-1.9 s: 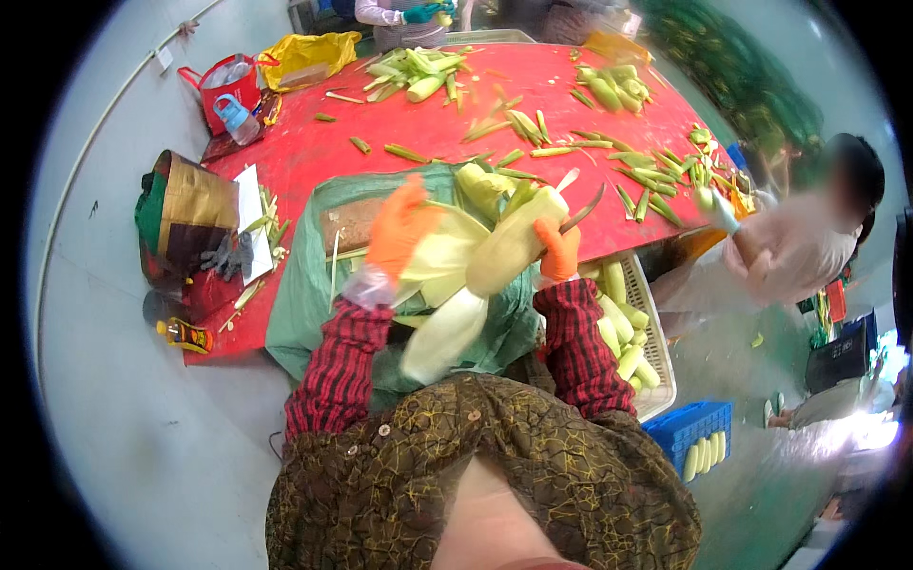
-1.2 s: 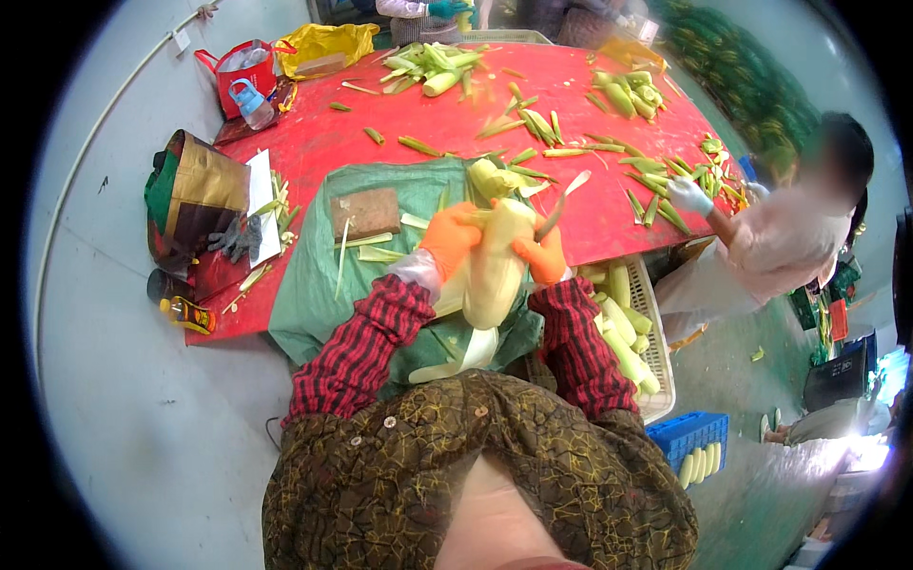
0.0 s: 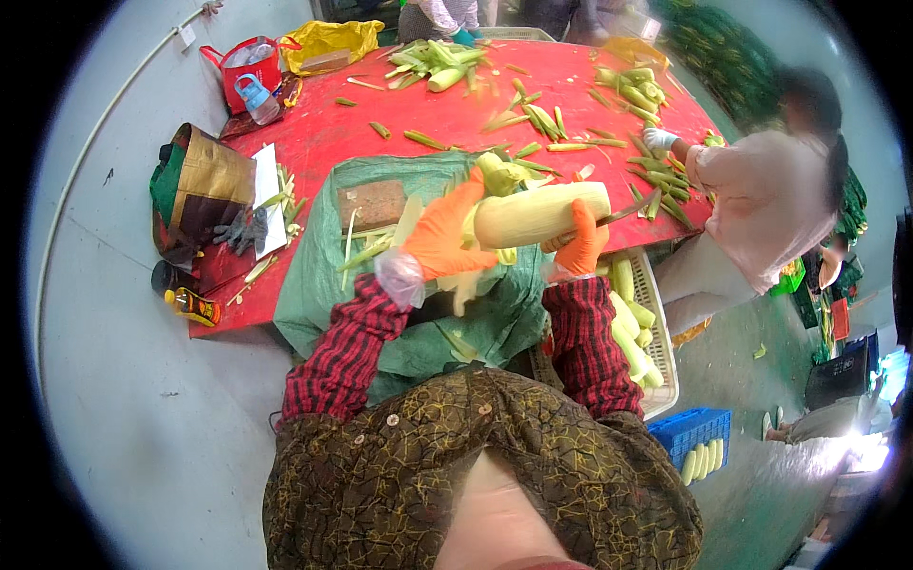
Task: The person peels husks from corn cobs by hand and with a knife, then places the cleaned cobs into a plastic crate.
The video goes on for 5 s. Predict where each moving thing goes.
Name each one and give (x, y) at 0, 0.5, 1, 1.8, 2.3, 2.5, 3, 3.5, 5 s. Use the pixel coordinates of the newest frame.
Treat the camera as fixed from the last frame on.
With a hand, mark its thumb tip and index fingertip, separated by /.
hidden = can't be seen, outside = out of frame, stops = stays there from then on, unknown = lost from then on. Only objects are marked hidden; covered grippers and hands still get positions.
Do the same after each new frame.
pale corn cob: (539, 215) (542, 228) (491, 259) (473, 267) (433, 306) (488, 328) (497, 248) (476, 265) (452, 251)
curved knife with wooden handle: (599, 224) (605, 208) (502, 317) (490, 267) (486, 330) (489, 370) (526, 251) (578, 252) (496, 268)
left hand: (484, 244)/(474, 175) (476, 293)/(491, 257) (510, 285)/(492, 223) (487, 295)/(482, 245) (454, 327)/(431, 279) (499, 345)/(492, 284) (500, 295)/(469, 230) (491, 294)/(483, 241) (274, 301)/(286, 282)
right hand: (573, 201)/(576, 184) (593, 199)/(560, 192) (508, 271)/(467, 291) (503, 259)/(483, 229) (506, 312)/(489, 324) (495, 307)/(457, 317) (498, 261)/(502, 233) (552, 240)/(536, 229) (483, 260)/(462, 276)

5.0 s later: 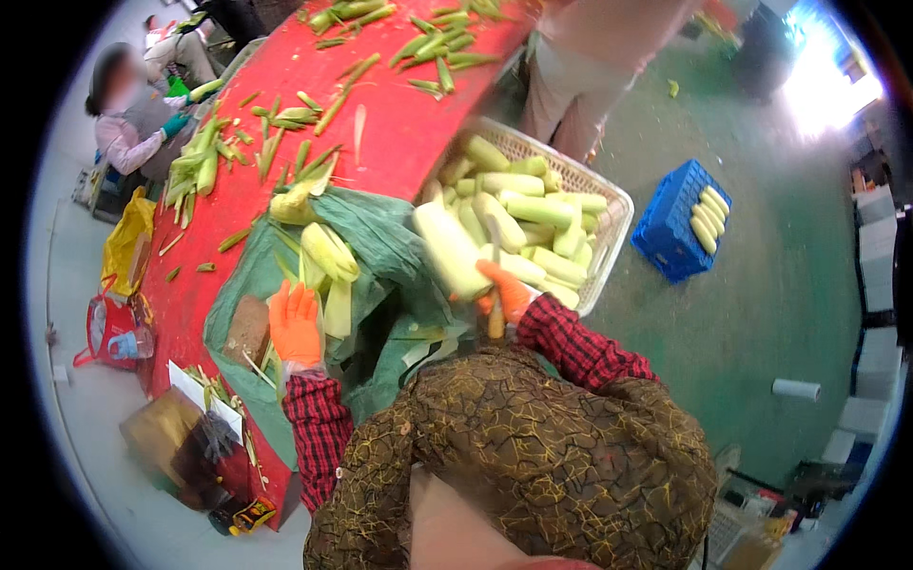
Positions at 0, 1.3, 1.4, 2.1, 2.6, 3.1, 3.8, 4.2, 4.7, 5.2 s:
curved knife with wooden handle: (495, 268) (482, 360) (488, 354) (455, 225) (448, 255) (481, 285) (474, 361) (484, 366) (447, 345) (474, 391)
bunch of corn husks: (328, 256) (328, 256) (328, 256) (452, 253) (436, 267) (444, 298) (433, 353) (433, 353) hidden hidden
green woven sack: (342, 316) (342, 316) (342, 316) (342, 316) (391, 317) (403, 321) (396, 341) (403, 332) (385, 333) (399, 337)
left hand: (273, 301)/(285, 283) (350, 370)/(360, 364) (353, 373)/(362, 367) (373, 394)/(377, 387) (390, 388)/(379, 399) (378, 383)/(378, 394) (301, 440)/(310, 432) (270, 422)/(277, 411) (258, 397)/(267, 406) (324, 399)/(333, 403)
right hand: (482, 260)/(461, 276) (475, 373)/(462, 375) (477, 368)/(467, 370) (448, 245)/(462, 230) (449, 274)/(446, 247) (470, 314)/(481, 288) (476, 356)/(476, 342) (482, 369)/(482, 376) (449, 373)/(450, 353) (482, 422)/(477, 401)

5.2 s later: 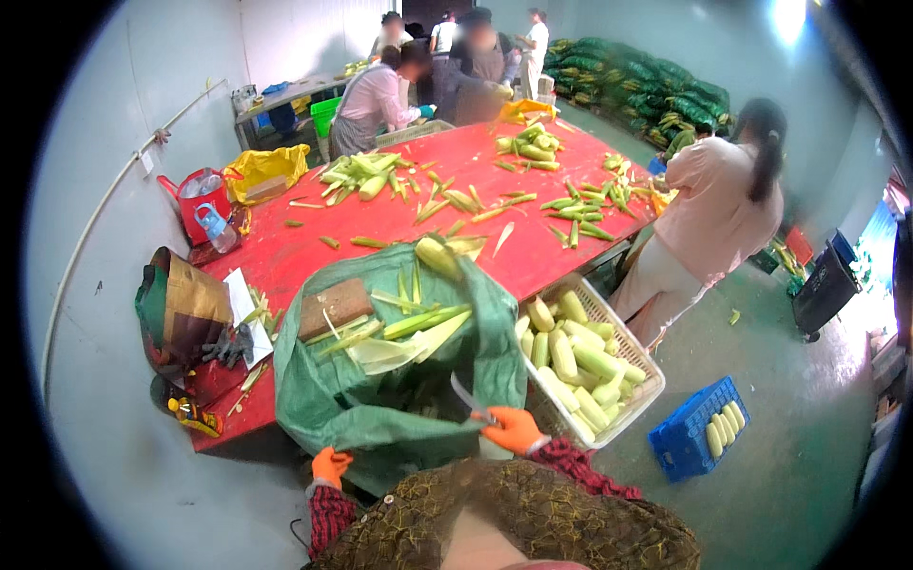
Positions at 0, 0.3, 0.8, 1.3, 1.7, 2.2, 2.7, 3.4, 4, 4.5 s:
curved knife with wooden handle: (474, 405) (469, 420) (485, 443) (511, 435) (557, 416) (541, 422) (529, 420) stops
left hand: (330, 448)/(338, 453) (321, 448)/(327, 453) (348, 424)/(348, 429) (368, 422)/(367, 418) (391, 446)/(389, 444) (387, 473)/(385, 473) (388, 476)/(385, 478) (402, 487)/(397, 492) (401, 490)/(397, 495) (403, 495)/(398, 498)
right hand: (485, 432)/(477, 414) (483, 442)/(481, 430) (480, 456)/(483, 444) (506, 444)/(504, 436) (543, 421)/(533, 416) (529, 426)/(516, 426) (518, 424)/(505, 423) (519, 422)/(507, 422) (518, 430)/(506, 426) (516, 432)/(503, 427)

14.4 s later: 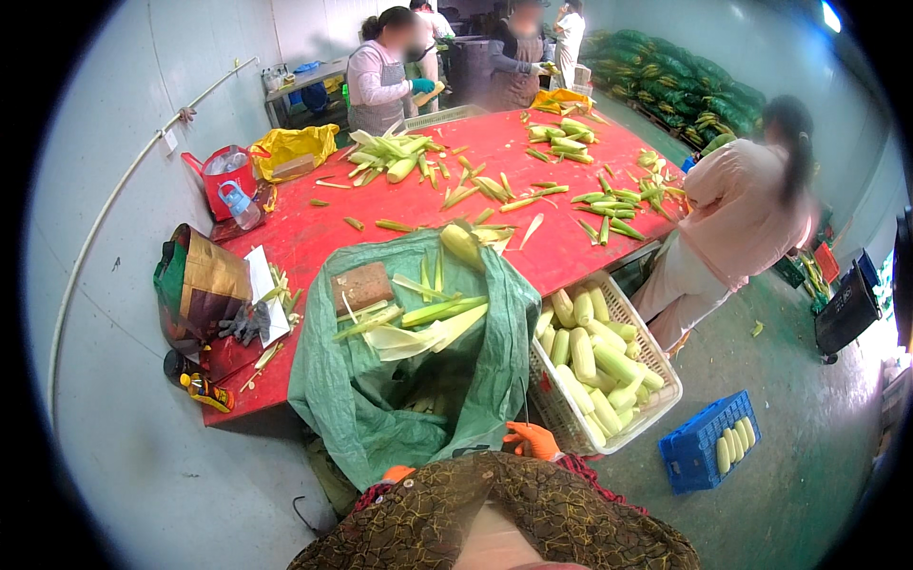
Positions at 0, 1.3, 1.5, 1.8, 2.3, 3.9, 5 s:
curved knife with wooden handle: (528, 416) (528, 417) (529, 417) (513, 410) (435, 270) hidden hidden
left hand: (417, 468)/(412, 475) (417, 468)/(411, 474) (415, 477)/(414, 475) (415, 484)/(412, 482) (406, 481)/(404, 484) (602, 495)/(589, 489) (728, 500)/(718, 499)
right hand: (518, 424)/(509, 425) (517, 424)/(509, 426) (514, 426)/(507, 428) (504, 426)/(500, 415) (437, 288)/(447, 276) (631, 546)/(634, 538) outside

